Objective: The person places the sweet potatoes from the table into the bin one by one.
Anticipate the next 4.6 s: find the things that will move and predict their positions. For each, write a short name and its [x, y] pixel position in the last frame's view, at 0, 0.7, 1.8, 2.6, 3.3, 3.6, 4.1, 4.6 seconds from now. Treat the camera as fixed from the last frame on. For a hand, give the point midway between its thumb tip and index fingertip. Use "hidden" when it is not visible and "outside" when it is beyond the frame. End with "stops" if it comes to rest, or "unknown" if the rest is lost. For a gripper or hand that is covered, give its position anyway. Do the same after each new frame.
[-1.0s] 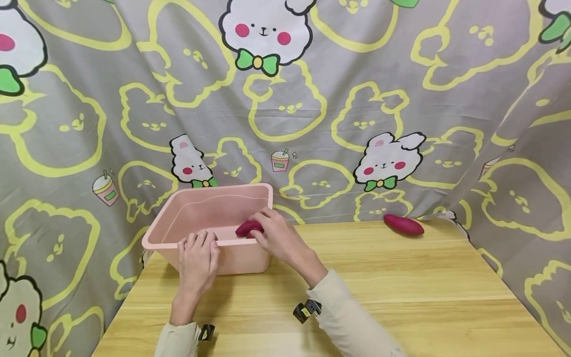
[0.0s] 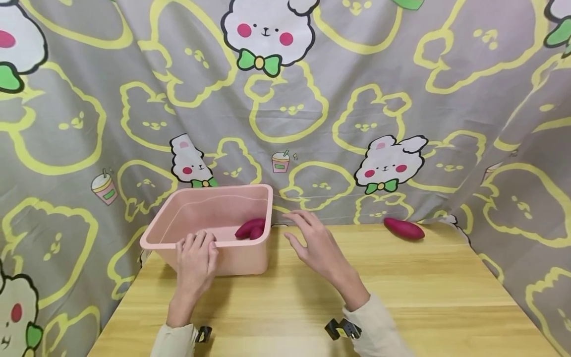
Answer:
right hand: [285, 227] [322, 221] [374, 206] [402, 207] [407, 215] [406, 219] [405, 227] [405, 230]

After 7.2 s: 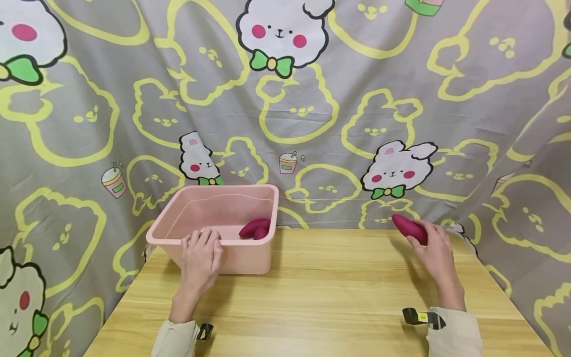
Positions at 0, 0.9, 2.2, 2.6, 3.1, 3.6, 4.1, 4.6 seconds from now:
purple sweet potato: [410, 229] [412, 224] [413, 215] [410, 213] [406, 212] [398, 212] [390, 211] [377, 213]
right hand: [416, 230] [418, 225] [419, 217] [416, 216] [409, 214] [402, 214] [394, 215] [382, 217]

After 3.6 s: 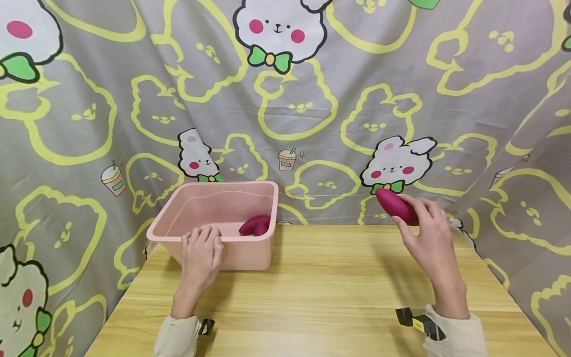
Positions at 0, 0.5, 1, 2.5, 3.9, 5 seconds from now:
purple sweet potato: [397, 207] [389, 207] [376, 209] [342, 214] [301, 209] [267, 209]
right hand: [401, 210] [393, 211] [381, 213] [345, 219] [303, 212] [271, 211]

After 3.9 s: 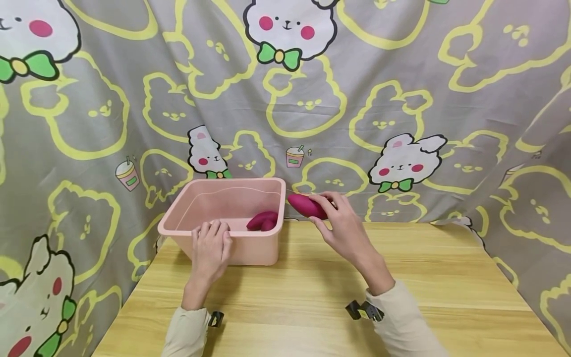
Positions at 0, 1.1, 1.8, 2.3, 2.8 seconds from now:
purple sweet potato: [309, 206] [275, 206] [260, 211] [256, 217] [254, 221]
right hand: [311, 210] [279, 208] [262, 212] [257, 217] [254, 220]

